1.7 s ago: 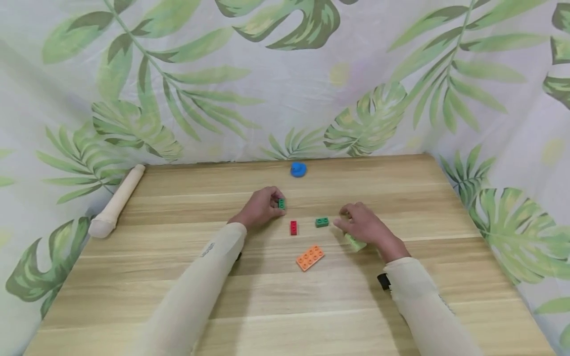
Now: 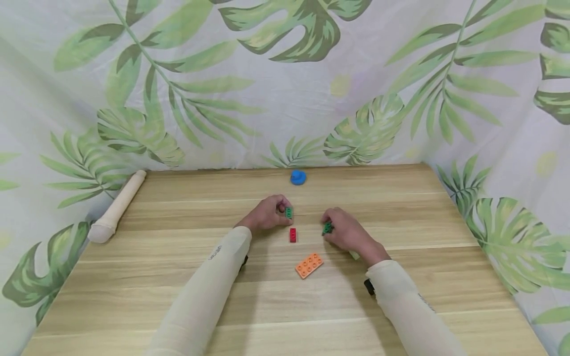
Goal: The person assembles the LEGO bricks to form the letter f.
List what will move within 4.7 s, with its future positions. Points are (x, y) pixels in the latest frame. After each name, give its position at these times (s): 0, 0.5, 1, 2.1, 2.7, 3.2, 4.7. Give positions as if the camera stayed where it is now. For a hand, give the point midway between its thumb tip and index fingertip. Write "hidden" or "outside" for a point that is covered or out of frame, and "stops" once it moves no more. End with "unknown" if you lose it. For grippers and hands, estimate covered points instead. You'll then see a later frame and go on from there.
dark green LEGO brick: (328, 227) (335, 225) (335, 224) (336, 224) (335, 224) (335, 224) (299, 209)

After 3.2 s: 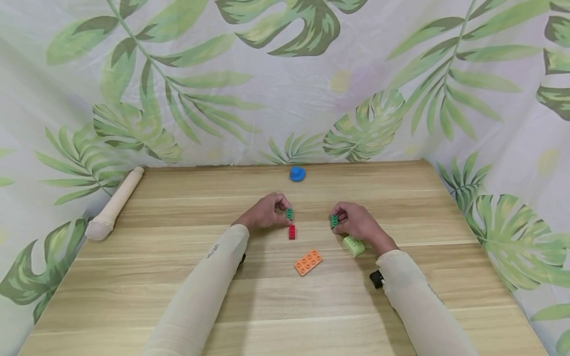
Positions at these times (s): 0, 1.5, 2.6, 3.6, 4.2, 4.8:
dark green LEGO brick: (334, 222) (298, 206) (289, 211) stops
right hand: (321, 223) (285, 207) (277, 213) stops

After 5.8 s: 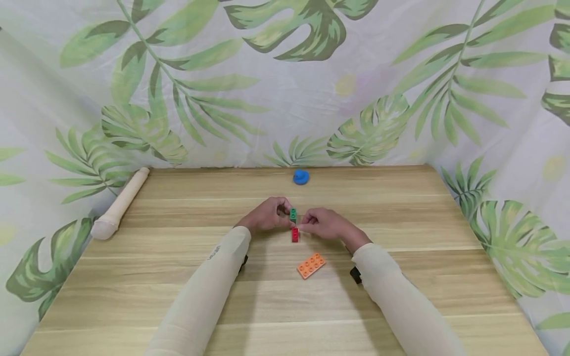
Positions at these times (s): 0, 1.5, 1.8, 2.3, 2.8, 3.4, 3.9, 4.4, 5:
orange LEGO plate: (311, 266) (307, 254) stops
right hand: (291, 226) (294, 256) (296, 257) (295, 256) stops

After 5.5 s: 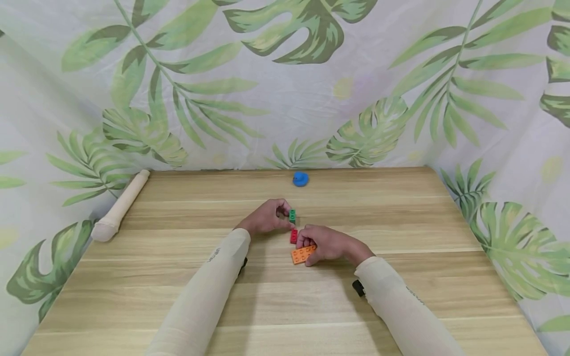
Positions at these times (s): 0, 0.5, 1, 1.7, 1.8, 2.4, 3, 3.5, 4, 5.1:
orange LEGO plate: (305, 254) (305, 254) (304, 253) (303, 235) (303, 231) (296, 212) stops
right hand: (292, 255) (292, 255) (290, 254) (294, 237) (293, 233) (283, 213) (281, 215) (282, 215) (282, 215) (294, 213)

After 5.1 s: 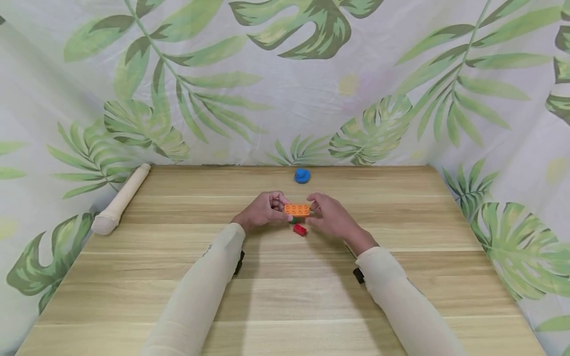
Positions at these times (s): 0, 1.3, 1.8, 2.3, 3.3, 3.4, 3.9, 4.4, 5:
red LEGO brick: (300, 230) (296, 240) (303, 240) (307, 235) (308, 226) (308, 219) (301, 208) (296, 206) (295, 207)
right hand: (295, 210) (288, 243) (297, 245) (294, 238) (295, 230) (295, 223) (288, 211) (284, 209) (283, 210)

